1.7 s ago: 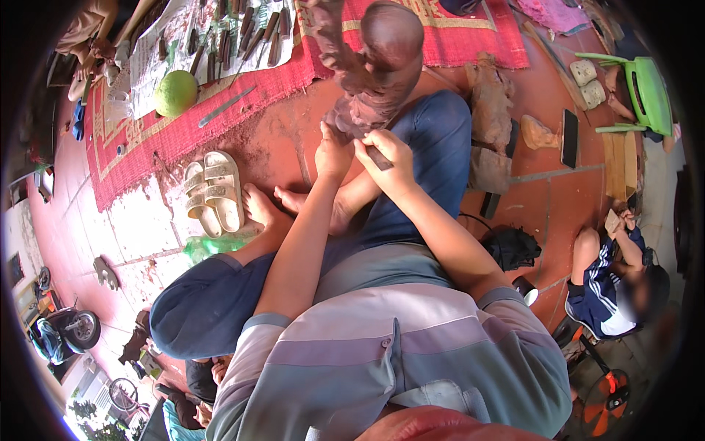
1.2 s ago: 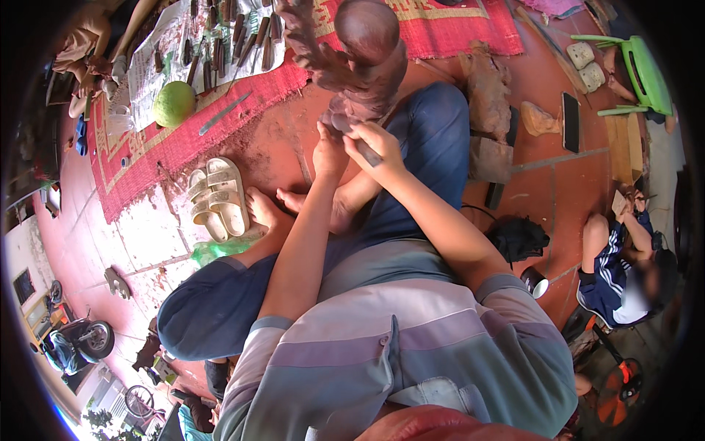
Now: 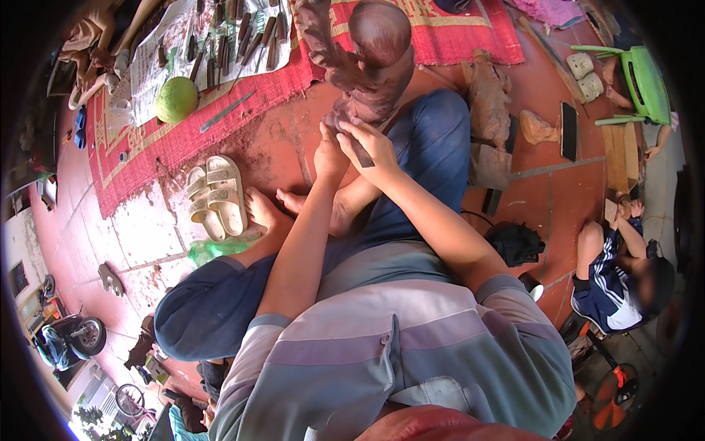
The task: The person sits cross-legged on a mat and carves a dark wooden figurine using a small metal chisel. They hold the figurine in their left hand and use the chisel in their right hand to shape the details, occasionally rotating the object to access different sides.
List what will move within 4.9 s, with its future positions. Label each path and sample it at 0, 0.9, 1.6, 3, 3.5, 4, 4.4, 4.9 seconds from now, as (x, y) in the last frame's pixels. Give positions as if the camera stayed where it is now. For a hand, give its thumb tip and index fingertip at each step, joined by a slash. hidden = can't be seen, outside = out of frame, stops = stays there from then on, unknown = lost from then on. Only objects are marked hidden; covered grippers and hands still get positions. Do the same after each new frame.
flat metal chisel: (360, 151) (359, 154) (364, 159) (366, 148) (379, 158) (442, 153) (467, 142) (462, 150)
left hand: (350, 141)/(317, 121) (348, 142)/(313, 121) (344, 142)/(314, 120) (346, 141)/(317, 121) (350, 142)/(317, 121) (361, 141)/(320, 116) (371, 169)/(363, 140) (351, 175)/(349, 170)
right hand: (344, 139)/(345, 128) (346, 142)/(345, 132) (347, 148)/(344, 140) (347, 140)/(342, 135) (356, 146)/(352, 143) (414, 143)/(407, 140) (449, 124)/(442, 117) (447, 126)/(436, 119)

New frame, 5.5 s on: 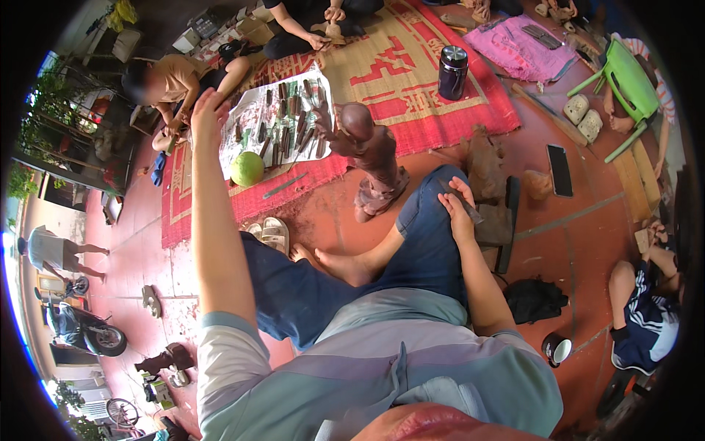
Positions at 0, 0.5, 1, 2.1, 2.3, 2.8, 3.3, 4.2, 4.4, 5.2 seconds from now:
flat metal chisel: (463, 203) (427, 108) (360, 100) (375, 108) (369, 116) (367, 131) (356, 119) (373, 120) (375, 128) (373, 106)
left hand: (217, 97)/(216, 93) (340, 124)/(355, 117) (341, 120)/(366, 132) (337, 124)/(359, 135) (334, 124)/(357, 127) (337, 124)/(351, 117) (338, 128)/(354, 121) (335, 127)/(359, 127) (337, 128)/(357, 119) (355, 123)/(376, 131)
right hand: (453, 192)/(451, 181) (409, 113)/(406, 111) (358, 126)/(357, 119) (368, 134)/(363, 126) (372, 133)/(368, 126) (367, 140)/(363, 135) (362, 135)/(359, 127) (376, 134)/(373, 127) (370, 141)/(365, 132) (372, 132)/(367, 125)

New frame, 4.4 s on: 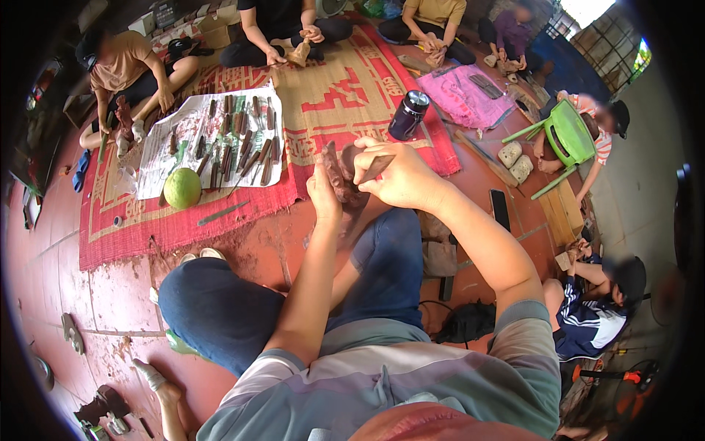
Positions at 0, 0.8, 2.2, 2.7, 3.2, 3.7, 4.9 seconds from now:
flat metal chisel: (373, 170) (377, 148) (381, 151) (387, 158) (387, 152) (382, 154) (370, 155)
left hand: (315, 160)/(334, 154) (330, 157)/(348, 168) (334, 156)/(350, 168) (331, 159)/(348, 165) (331, 158)/(347, 163) (327, 158)/(343, 167) (319, 160)/(337, 167)

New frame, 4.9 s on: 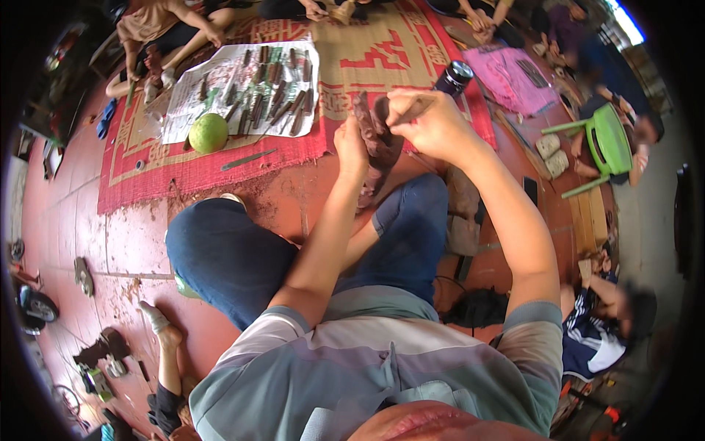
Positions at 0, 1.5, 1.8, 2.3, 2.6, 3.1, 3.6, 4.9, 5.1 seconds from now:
dark wooden figurine: (378, 146) (383, 147) (389, 149) (389, 151) (387, 149) (397, 146) (391, 144) stops
flat metal chisel: (407, 114) (400, 107) (400, 107) (389, 109) (383, 110) (410, 121) (401, 114) (412, 137) (422, 120)
left hand: (352, 113)/(370, 123) (374, 106)/(370, 88) (373, 108)/(371, 92) (361, 104)/(372, 96) (362, 107)/(370, 101) (378, 113)/(377, 100) (375, 108)/(375, 95) (364, 100)/(373, 96) (366, 100)/(375, 97)

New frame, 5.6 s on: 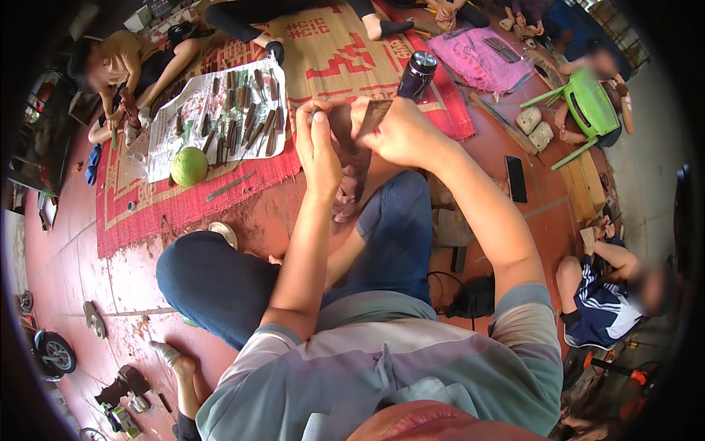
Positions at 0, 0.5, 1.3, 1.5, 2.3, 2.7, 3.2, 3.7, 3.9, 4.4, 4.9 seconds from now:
flat metal chisel: (371, 119) (460, 132) (408, 142) (383, 135) (396, 121) (389, 131) (377, 140) (379, 129) (380, 127) (384, 117) (431, 106)
left hand: (317, 114)/(325, 107) (262, 145)/(273, 135) (320, 110)/(315, 94) (327, 116)/(328, 103) (327, 116)/(329, 106) (329, 116)/(331, 103) (325, 112)/(327, 100) (327, 111)/(330, 100) (328, 112)/(330, 101) (327, 110)/(331, 100) (326, 107)/(328, 94)
right hand: (360, 139)/(362, 132) (439, 123)/(423, 122) (378, 150)/(378, 144) (373, 147)/(370, 142) (368, 143)/(372, 136) (369, 147)/(371, 141) (369, 148)/(367, 143) (369, 142)/(368, 138) (369, 143)/(367, 139) (364, 135)/(363, 137) (385, 128)/(392, 124)

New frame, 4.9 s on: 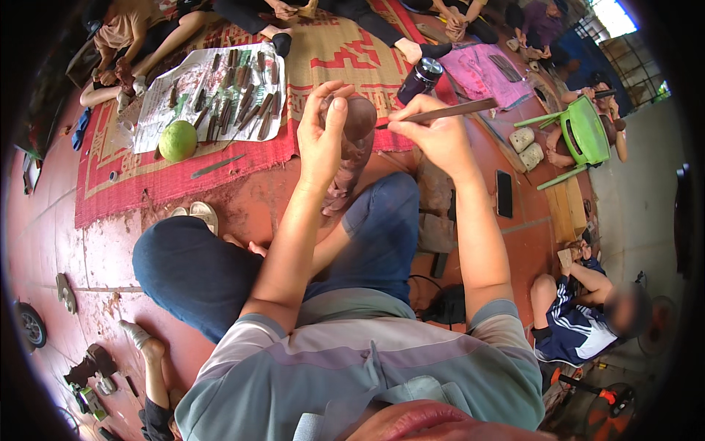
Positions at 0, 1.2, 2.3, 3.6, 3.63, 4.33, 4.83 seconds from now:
dark wooden figurine: (351, 149) (351, 148) (364, 154) (365, 160) (363, 160) (347, 156) (316, 130)
flat metal chisel: (438, 112) (401, 118) (426, 197) (439, 189) (439, 190) (429, 172) (354, 167)
left hand: (334, 97)/(337, 84) (338, 100)/(343, 88) (353, 221)/(324, 194) (380, 192)/(340, 161) (382, 192)/(341, 160) (388, 197)/(353, 153) (305, 105)/(270, 96)
right hand: (389, 127)/(397, 124) (368, 140)/(373, 134) (406, 190)/(408, 187) (409, 185)/(409, 182) (410, 186)/(411, 183) (414, 149)/(405, 142) (347, 150)/(339, 140)

